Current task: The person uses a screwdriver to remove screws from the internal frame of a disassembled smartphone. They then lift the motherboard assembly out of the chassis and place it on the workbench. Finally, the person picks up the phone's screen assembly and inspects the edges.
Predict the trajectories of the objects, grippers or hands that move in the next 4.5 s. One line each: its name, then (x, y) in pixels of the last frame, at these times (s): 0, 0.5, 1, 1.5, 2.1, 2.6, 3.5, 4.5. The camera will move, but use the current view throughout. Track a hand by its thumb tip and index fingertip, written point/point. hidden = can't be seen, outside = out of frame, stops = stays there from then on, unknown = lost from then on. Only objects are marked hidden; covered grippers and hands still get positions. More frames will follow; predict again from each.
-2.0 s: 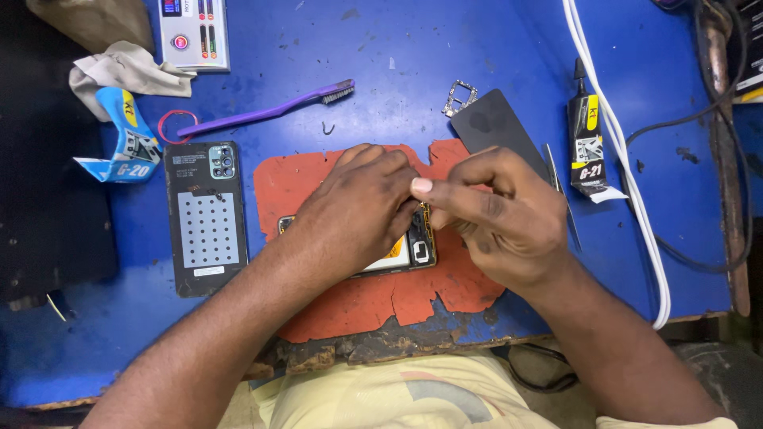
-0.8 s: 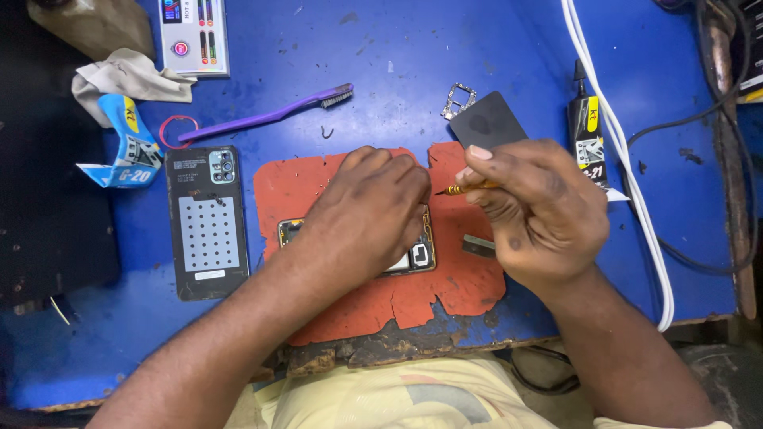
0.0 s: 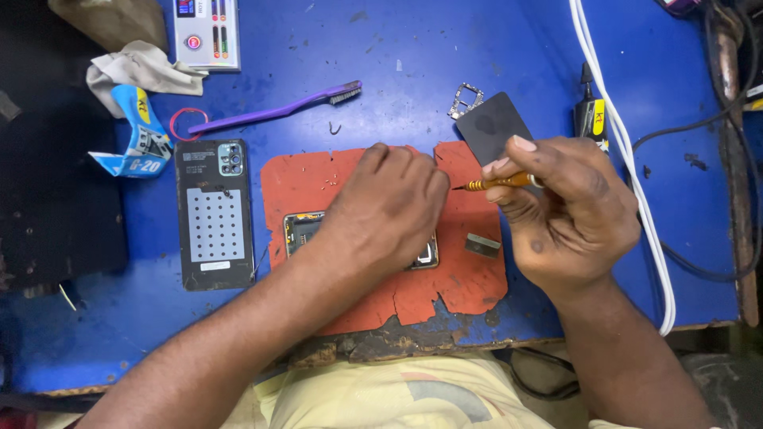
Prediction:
orange precision screwdriver: (501, 182) (506, 183) (516, 185) (521, 181) (420, 180) (417, 183) (396, 200) (399, 197)
opened smartphone with orange flex cable: (361, 241) (361, 241) (361, 241) (372, 246) (418, 236) stops
left hand: (429, 205)/(424, 193) (330, 177)/(336, 169) (301, 274)/(295, 197) (326, 288)/(309, 217) (367, 279)/(361, 196) (318, 143)/(313, 118) (382, 214)/(385, 188) (374, 208)/(384, 190)
right hand: (490, 180)/(520, 141) (495, 179)/(523, 146) (498, 183)/(535, 145) (515, 176)/(560, 138) (419, 171)/(405, 140) (423, 175)/(403, 151) (414, 183)/(378, 181) (419, 193)/(383, 176)

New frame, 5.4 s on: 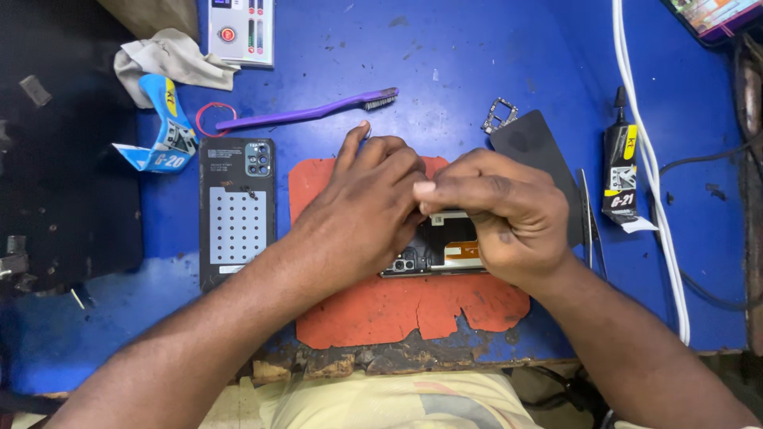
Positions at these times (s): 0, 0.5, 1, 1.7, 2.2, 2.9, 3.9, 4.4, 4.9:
orange precision screwdriver: (435, 202) (435, 200) (481, 185) (458, 202) (443, 210) hidden (434, 220) hidden hidden
left hand: (413, 225)/(427, 188) (419, 220)/(429, 172) (420, 208)/(414, 197) (400, 189)/(391, 178) (360, 178)/(355, 161) (385, 157)/(382, 148) (379, 184)/(371, 164) (404, 232)/(421, 209) (416, 237)/(425, 208)
right hand: (447, 196)/(427, 190) (458, 201)/(433, 174) (473, 179)/(484, 145) (448, 196)/(452, 169) (441, 198)/(444, 174) (440, 219)/(429, 216) (455, 218)/(425, 206) (452, 213)/(420, 212) (459, 214)/(416, 206)

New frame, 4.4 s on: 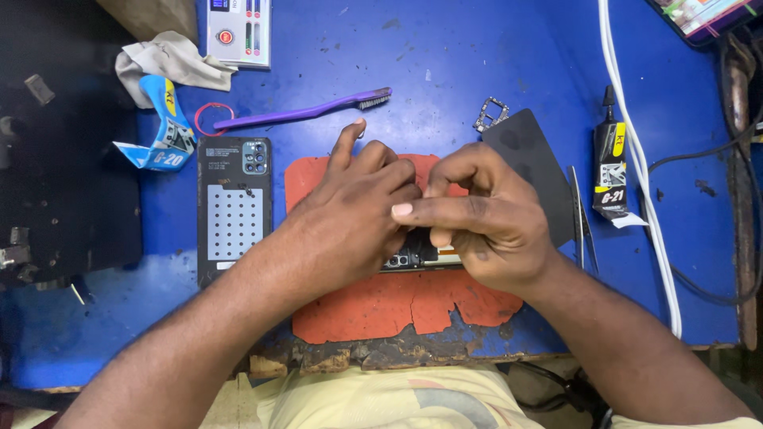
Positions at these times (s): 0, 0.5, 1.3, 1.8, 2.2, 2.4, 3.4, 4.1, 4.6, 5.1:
orange precision screwdriver: hidden hidden (474, 197) (466, 210) (463, 209) (465, 209) (393, 204) hidden hidden hidden
left hand: (394, 233)/(409, 210) (406, 237)/(414, 209) (418, 210)/(410, 207) (402, 224)/(404, 200) (418, 215)/(408, 207) (416, 213)/(404, 205) (336, 187)/(339, 171) (371, 226)/(369, 204) (367, 227)/(374, 216) (361, 222)/(361, 217)
right hand: (439, 212)/(406, 211) (446, 212)/(402, 205) (472, 179)/(474, 164) (464, 195)/(464, 179) (457, 198)/(465, 178) (459, 200)/(469, 174) (403, 190)/(395, 176) (369, 210)/(339, 212) (387, 202)/(344, 208) (378, 202)/(338, 201)

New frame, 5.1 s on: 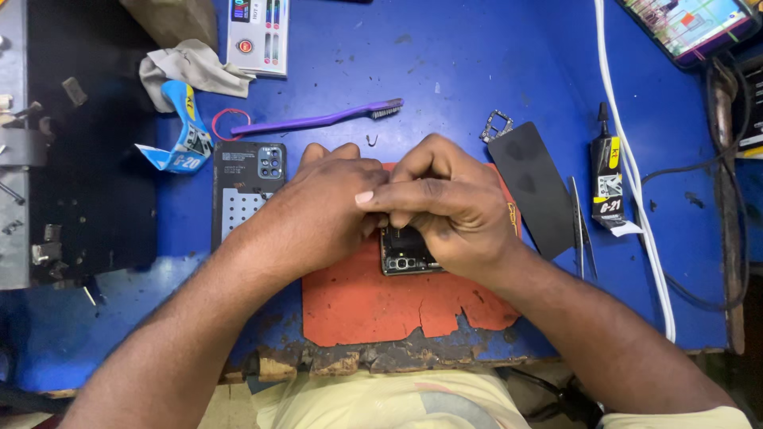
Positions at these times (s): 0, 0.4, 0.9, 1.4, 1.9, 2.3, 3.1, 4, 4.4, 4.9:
orange precision screwdriver: hidden hidden (393, 201) (390, 203) (388, 203) (389, 206) (400, 200) (407, 208) (411, 207) (403, 215)
left hand: (375, 221)/(375, 217) (378, 218)/(385, 211) (377, 216)/(385, 210) (373, 218)/(381, 213) (366, 219)/(375, 210) (369, 211)/(378, 202) (368, 207)/(373, 201) (377, 209)/(372, 195) (389, 210)/(381, 193) (340, 186)/(340, 168)
right hand: (396, 201)/(363, 195) (404, 194)/(371, 178) (406, 197)/(369, 176) (398, 199)/(364, 176) (393, 198)/(367, 182) (387, 212)/(365, 180) (413, 188)/(395, 166) (407, 202)/(404, 177) (408, 200)/(405, 175) (402, 208)/(399, 185)

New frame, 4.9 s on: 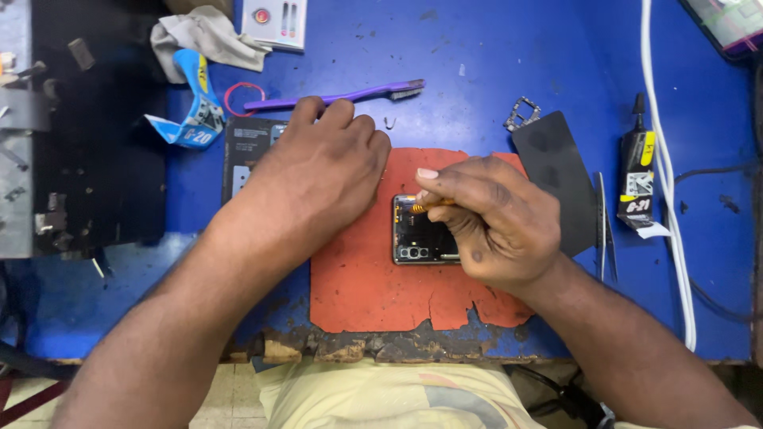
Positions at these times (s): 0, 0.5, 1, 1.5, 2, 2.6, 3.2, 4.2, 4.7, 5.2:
orange precision screwdriver: (429, 206) (420, 215) hidden hidden hidden hidden (410, 214) (409, 213) (420, 207) (452, 202)
left hand: (362, 171)/(363, 153) (378, 175)/(377, 160) (404, 208)/(395, 201) (398, 206)/(396, 203) (390, 202)/(396, 203) (391, 203)/(395, 204) (390, 205)/(400, 205) (389, 206)/(394, 206) (387, 207)/(392, 206) (385, 169)/(383, 167)
right hand: (428, 199)/(428, 174) (426, 207)/(414, 186) (435, 229)/(377, 221) (431, 218)/(385, 224) (441, 210)/(401, 210) (436, 213)/(390, 211) (434, 206)/(398, 193) (422, 208)/(398, 193) (464, 212)/(430, 189) (450, 193)/(448, 161)

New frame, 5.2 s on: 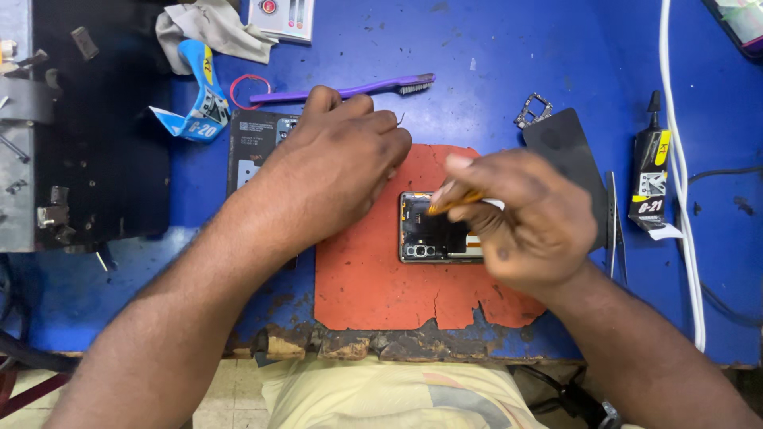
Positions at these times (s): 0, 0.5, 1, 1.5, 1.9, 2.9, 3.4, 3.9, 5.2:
left hand: (389, 167)/(387, 164) (403, 206)/(404, 192) (404, 209)/(412, 195) (403, 211)/(413, 200) (405, 216)/(407, 205) (404, 207)/(413, 198) (405, 206)/(414, 197) (401, 206)/(413, 196) (386, 282)/(391, 266)
right hand: (456, 192)/(456, 160) (436, 241)/(409, 224) (408, 291)/(389, 288) (431, 257)/(397, 270) (422, 258)/(397, 259) (432, 259)/(403, 266) (444, 258)/(405, 270) (444, 261)/(394, 264) (470, 186)/(480, 163)

